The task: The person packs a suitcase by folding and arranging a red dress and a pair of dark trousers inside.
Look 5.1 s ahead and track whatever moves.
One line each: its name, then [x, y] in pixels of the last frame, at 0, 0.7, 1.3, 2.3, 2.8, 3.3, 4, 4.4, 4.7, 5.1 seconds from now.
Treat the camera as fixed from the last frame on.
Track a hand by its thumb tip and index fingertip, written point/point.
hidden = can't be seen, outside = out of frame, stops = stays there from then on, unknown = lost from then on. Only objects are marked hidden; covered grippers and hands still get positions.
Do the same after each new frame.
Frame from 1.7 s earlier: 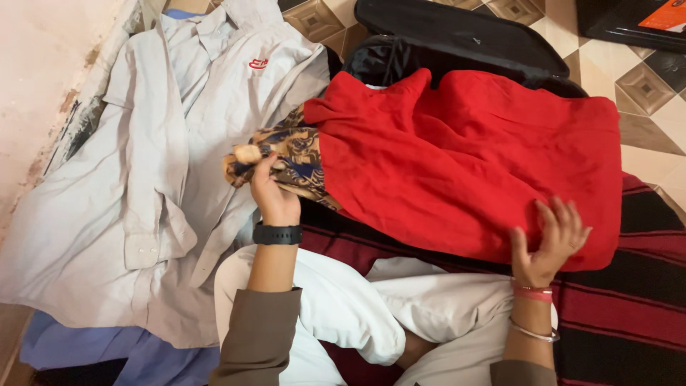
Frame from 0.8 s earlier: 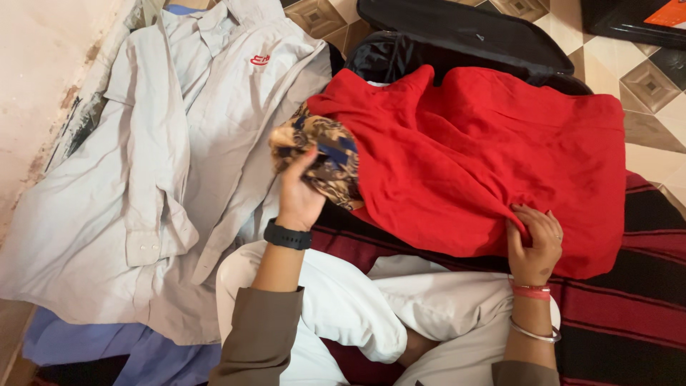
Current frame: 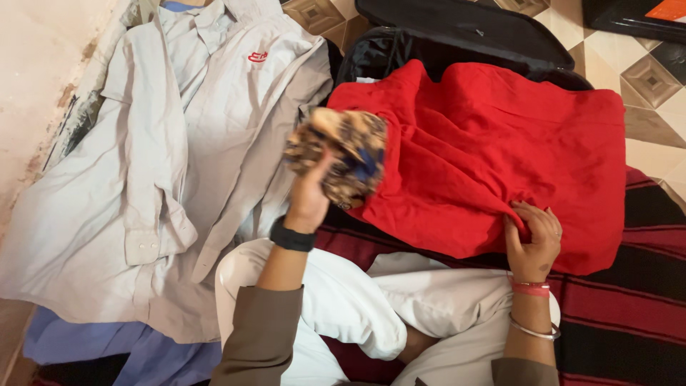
red dress with patterned top: [461, 163] [454, 164] [454, 162] [427, 156] [432, 163] [437, 162] [440, 163] [440, 162] [441, 172] [439, 173]
left hand: [326, 152]/[332, 138] [300, 152]/[286, 135] [231, 148]/[218, 137] [237, 116]/[218, 115] [363, 223]/[374, 227] [410, 242]/[410, 237] [419, 239]/[419, 232] [385, 219]/[395, 210] [324, 198]/[340, 182] [293, 178]/[289, 158]
right hand: [509, 215]/[514, 211] [446, 245]/[478, 200] [498, 250]/[514, 222] [461, 237]/[493, 207] [458, 231]/[491, 200] [469, 227]/[492, 205] [452, 243]/[464, 217] [455, 246]/[459, 242] [455, 273]/[458, 276] [452, 262]/[456, 241]

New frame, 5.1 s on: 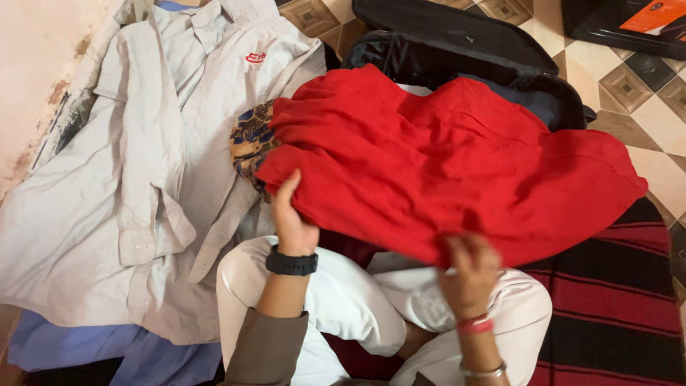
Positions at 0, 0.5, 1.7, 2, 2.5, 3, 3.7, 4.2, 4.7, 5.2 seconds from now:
red dress with patterned top: [434, 172] [373, 204] [423, 255] [419, 235] [422, 202] [402, 205] [220, 99] [223, 100] [227, 107] [204, 107]
left hand: [294, 175]/[288, 157] [218, 182]/[234, 163] [336, 219]/[344, 216] [213, 180]/[227, 165] [338, 205]/[298, 195] [280, 196]/[289, 182] outside [162, 163]/[132, 140] [186, 205]/[187, 204] [57, 160]/[73, 154]
right hand: [445, 258]/[449, 237] [396, 326]/[389, 305] [492, 252]/[478, 245] [646, 212]/[621, 187] [473, 230]/[484, 222] [476, 233]/[483, 200] [418, 13]/outside [307, 166]/[304, 143] [259, 221]/[272, 186] [242, 220]/[250, 214]

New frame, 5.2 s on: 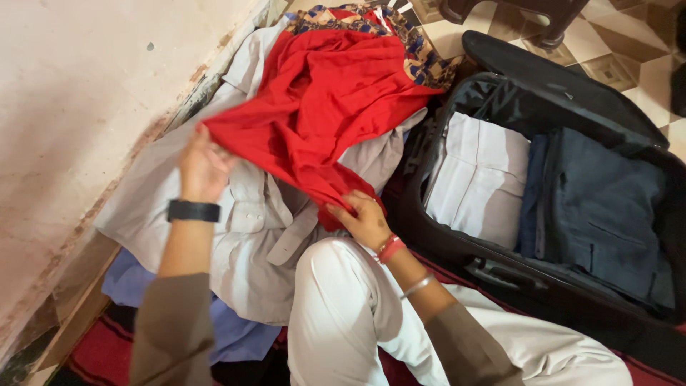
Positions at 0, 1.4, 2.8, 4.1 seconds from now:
red dress with patterned top: [327, 107] [320, 146] [306, 184] [325, 148]
left hand: [201, 124]/[212, 122] [250, 118]/[262, 114] [148, 341]/[149, 307] [317, 241]/[304, 196]
right hand: [330, 213]/[336, 210] [273, 336]/[285, 330] [278, 380]/[266, 364] [357, 230]/[360, 211]

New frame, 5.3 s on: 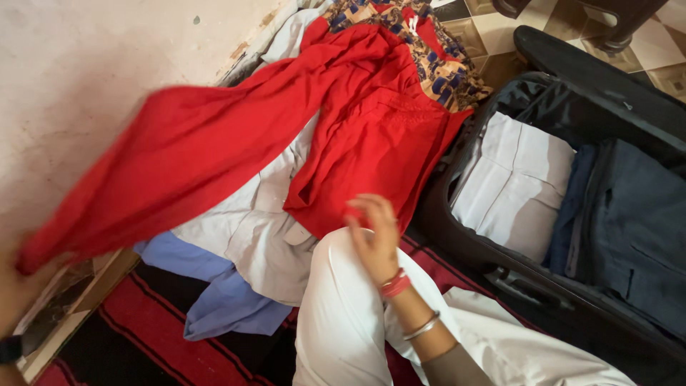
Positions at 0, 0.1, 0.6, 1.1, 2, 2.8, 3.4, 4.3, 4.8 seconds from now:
red dress with patterned top: [327, 123] [329, 128] [302, 143] [302, 143] [317, 146] [315, 144] [321, 146] [341, 133] [332, 135]
left hand: [39, 244]/[37, 241] [40, 240]/[41, 234] [84, 261]/[93, 229] [40, 270]/[50, 256] [116, 244]/[102, 215] [116, 247]/[93, 223] [160, 236]/[172, 227] [246, 179]/[243, 192] [242, 144]/[230, 125]
right hand: [352, 218]/[355, 202] [313, 228]/[310, 211] [250, 231]/[275, 171] [253, 228]/[233, 211] [248, 250]/[237, 244] [264, 238]/[293, 212] [268, 245]/[278, 236] [262, 250]/[278, 228] [258, 261]/[266, 241]

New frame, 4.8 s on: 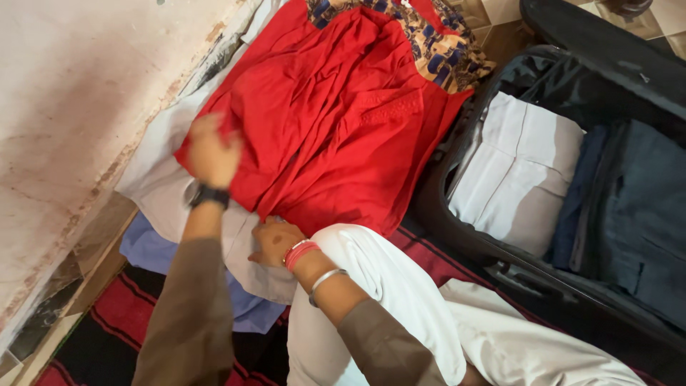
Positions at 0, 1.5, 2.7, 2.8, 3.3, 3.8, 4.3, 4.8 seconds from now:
red dress with patterned top: [327, 123] [299, 137] [312, 155] [311, 156] [299, 165] [301, 160] [305, 151] [329, 144]
left hand: [232, 138]/[217, 118] [350, 138]/[351, 135] [161, 291]/[167, 279] [150, 310]/[155, 298] [125, 346]/[135, 359] [83, 362]/[89, 349] [229, 223]/[230, 198] [325, 112]/[315, 101]
right hand: [253, 259]/[262, 238] [259, 255]/[265, 243] [240, 284]/[255, 242] [250, 289]/[253, 250] [261, 257]/[265, 234] [254, 233]/[261, 200] [261, 243]/[267, 231] [262, 238]/[265, 237]

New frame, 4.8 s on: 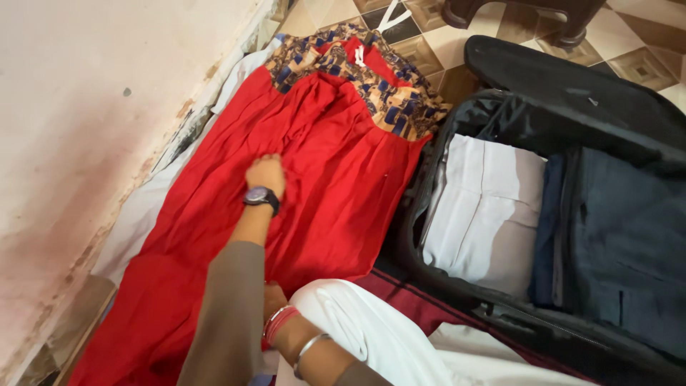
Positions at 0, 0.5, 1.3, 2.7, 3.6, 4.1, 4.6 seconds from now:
red dress with patterned top: [295, 198] [287, 200] [278, 196] stops
left hand: [288, 167]/[276, 158] [224, 175]/[198, 163] [254, 247]/[230, 214] [267, 265]/[259, 227] [466, 287]/[458, 274] [457, 288]/[454, 276] [457, 286]/[454, 274]
right hand: [236, 309]/[240, 306] [235, 323]/[241, 307] [232, 327]/[237, 308] outside [515, 242]/[578, 211] [536, 233]/[574, 217] [582, 232]/[604, 222]

